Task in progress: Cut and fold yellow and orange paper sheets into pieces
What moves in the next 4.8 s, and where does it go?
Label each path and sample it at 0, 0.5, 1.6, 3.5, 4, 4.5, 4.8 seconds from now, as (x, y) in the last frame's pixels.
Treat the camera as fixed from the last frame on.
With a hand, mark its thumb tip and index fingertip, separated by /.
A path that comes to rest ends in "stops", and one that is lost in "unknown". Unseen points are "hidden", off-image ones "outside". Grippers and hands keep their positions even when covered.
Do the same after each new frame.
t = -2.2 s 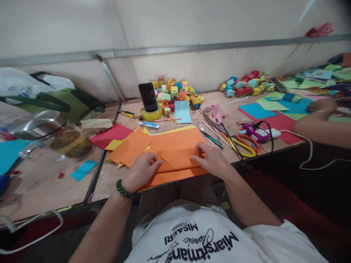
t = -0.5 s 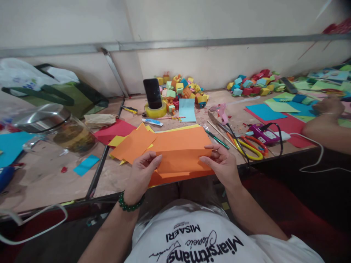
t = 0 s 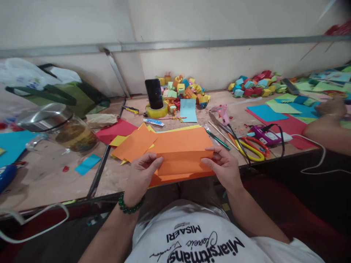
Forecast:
square orange paper sheet: (184, 163) (183, 163) (183, 165) (179, 159) (185, 157) (175, 161) (173, 158)
left hand: (164, 159)/(158, 163) (164, 161)/(156, 164) (162, 162)/(155, 171) (166, 164)/(179, 166) (173, 171)/(179, 170) (165, 178)/(167, 173) (171, 180)/(169, 170)
right hand: (202, 159)/(206, 151) (203, 155)/(203, 152) (202, 153)/(206, 153) (184, 168)/(184, 174) (201, 166)/(198, 170) (185, 167)/(183, 170) (179, 173)/(180, 173)

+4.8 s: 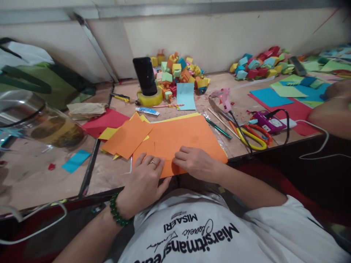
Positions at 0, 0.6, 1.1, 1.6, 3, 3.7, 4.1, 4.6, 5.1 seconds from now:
square orange paper sheet: (170, 150) (175, 150) (175, 149) (175, 148) (177, 157) (179, 155) (180, 157) (181, 158) (184, 156)
left hand: (169, 174)/(166, 163) (176, 176)/(170, 157) (167, 174)/(160, 163) (160, 158)/(152, 137) (159, 157)/(157, 163) (162, 151)/(159, 156) (164, 153)/(162, 156) (168, 153)/(163, 147) (168, 154)/(159, 156)
right hand: (177, 166)/(178, 165) (202, 155)/(196, 161) (210, 155)/(201, 158) (186, 143)/(184, 133) (196, 159)/(195, 161) (188, 154)/(196, 144) (191, 157)/(196, 144) (191, 158)/(199, 157) (198, 145)/(199, 142)

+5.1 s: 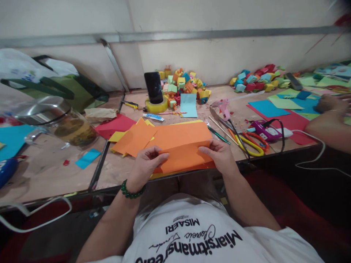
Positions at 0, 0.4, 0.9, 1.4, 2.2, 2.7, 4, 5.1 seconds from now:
square orange paper sheet: (185, 158) (185, 158) (185, 158) (183, 158) (184, 159) (185, 157) (179, 147) (182, 152)
left hand: (171, 154)/(162, 156) (167, 156)/(162, 160) (166, 158)/(159, 162) (164, 158)/(157, 160) (164, 157)/(160, 161) (167, 158)/(159, 161) (166, 146)/(172, 150) (169, 161)/(176, 161)
right hand: (198, 148)/(200, 146) (201, 146)/(201, 146) (201, 145)/(201, 147) (202, 148)/(202, 146) (204, 148)/(206, 146) (204, 145)/(205, 147) (194, 141)/(192, 136) (207, 156)/(198, 162)

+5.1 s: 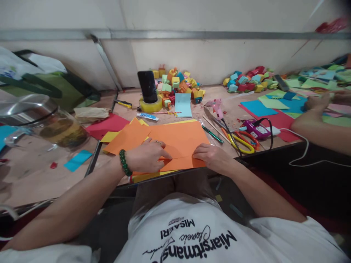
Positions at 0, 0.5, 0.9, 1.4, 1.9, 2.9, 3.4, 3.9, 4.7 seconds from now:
square orange paper sheet: (177, 151) (174, 151) (168, 153) (176, 150) (173, 152) (171, 154) (172, 152) (175, 148) (177, 145)
left hand: (164, 161)/(171, 161) (167, 173)/(166, 162) (167, 172)/(166, 164) (164, 175)/(164, 164) (172, 171)/(168, 161) (159, 154)/(162, 147) (158, 162)/(167, 159) (158, 161)/(162, 163) (161, 151)/(155, 156)
right hand: (201, 155)/(193, 161) (198, 154)/(192, 159) (176, 163)/(176, 164) (206, 156)/(197, 160) (189, 160)/(184, 162) (176, 151)/(173, 139) (191, 158)/(185, 160) (192, 153)/(186, 148) (193, 149)/(191, 139)

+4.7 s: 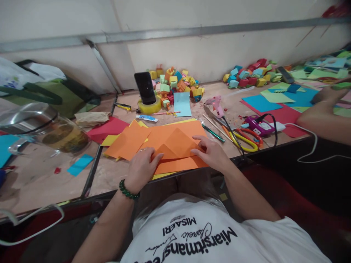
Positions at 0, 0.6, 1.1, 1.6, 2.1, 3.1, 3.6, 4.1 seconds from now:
square orange paper sheet: (177, 145) (177, 148) (177, 148) (178, 148) (177, 154) (177, 150) (176, 151) (175, 152)
left hand: (160, 153)/(155, 157) (182, 174)/(177, 155) (167, 174)/(162, 161) (160, 157)/(157, 145) (166, 179)/(175, 176) (160, 158)/(161, 154) (163, 160)/(164, 146) (169, 173)/(167, 163)
right hand: (193, 149)/(191, 139) (190, 151)/(183, 147) (207, 157)/(197, 158) (213, 158)/(200, 157) (195, 156)/(190, 142) (192, 152)/(190, 142) (191, 149)/(191, 138) (200, 155)/(192, 157)

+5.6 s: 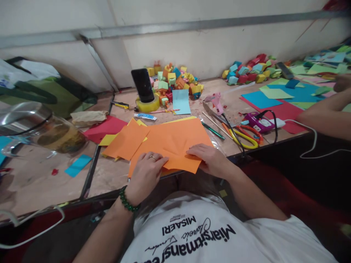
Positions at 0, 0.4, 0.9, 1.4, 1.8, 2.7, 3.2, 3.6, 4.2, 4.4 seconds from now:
square orange paper sheet: (178, 153) (177, 147) (177, 144) (177, 145) (177, 143) (172, 145) (177, 152) (175, 147) stops
left hand: (158, 164)/(168, 161) (159, 156)/(160, 155) (182, 171)/(178, 153) (169, 169)/(162, 156) (164, 161)/(157, 153) (172, 168)/(178, 164) (153, 163)/(165, 161) (159, 154)/(153, 165) (169, 166)/(171, 156) (158, 165)/(159, 160)
right hand: (199, 159)/(186, 155) (193, 147)/(192, 137) (191, 145)/(190, 142) (205, 152)/(197, 153) (212, 153)/(200, 153) (194, 153)/(184, 154) (204, 156)/(187, 150) (193, 146)/(191, 132) (196, 154)/(190, 155) (209, 150)/(201, 153)

